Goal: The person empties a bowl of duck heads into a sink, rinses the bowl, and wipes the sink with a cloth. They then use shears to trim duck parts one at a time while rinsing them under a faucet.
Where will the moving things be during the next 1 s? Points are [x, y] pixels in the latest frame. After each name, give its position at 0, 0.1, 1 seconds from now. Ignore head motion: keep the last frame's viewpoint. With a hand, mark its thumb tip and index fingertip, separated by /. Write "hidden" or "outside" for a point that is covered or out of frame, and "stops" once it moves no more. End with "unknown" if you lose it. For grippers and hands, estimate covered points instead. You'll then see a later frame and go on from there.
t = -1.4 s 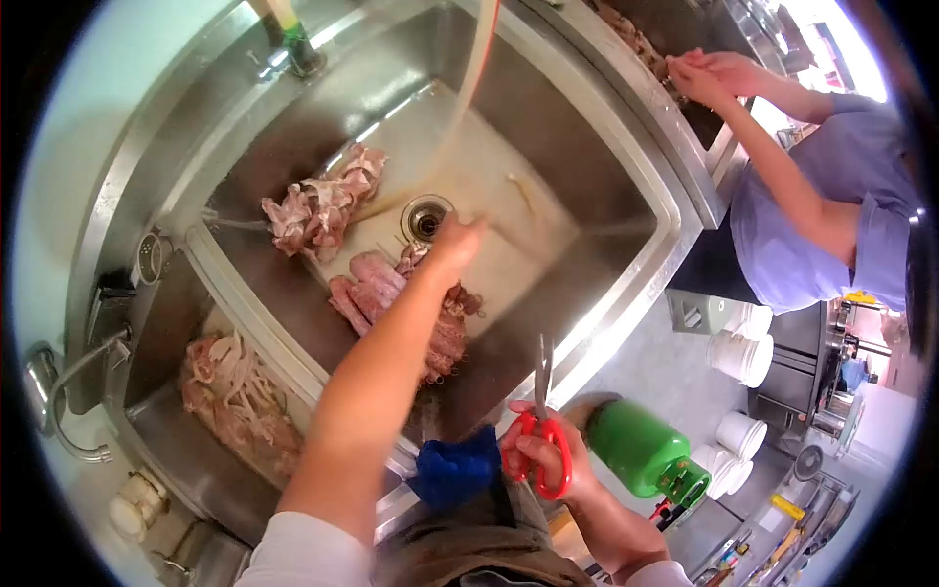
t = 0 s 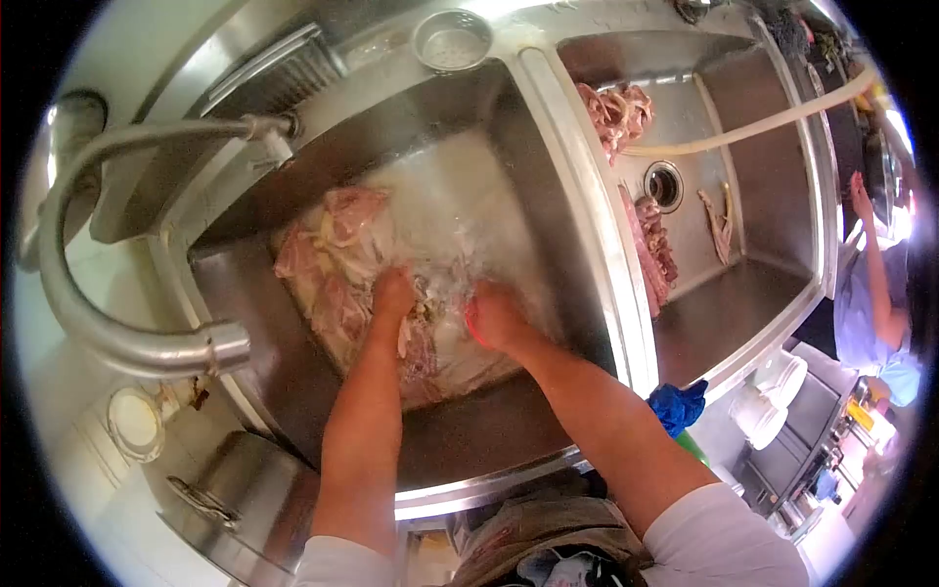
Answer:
red-handled shears: [471, 313] [485, 309] [532, 375]
pale duck foot: [405, 323] [415, 332] [444, 386]
left hand: [424, 277]/[418, 271] [423, 280]/[421, 270] [473, 358]/[464, 327]
right hand: [481, 301]/[485, 286] [485, 307]/[489, 296] [541, 387]/[531, 366]

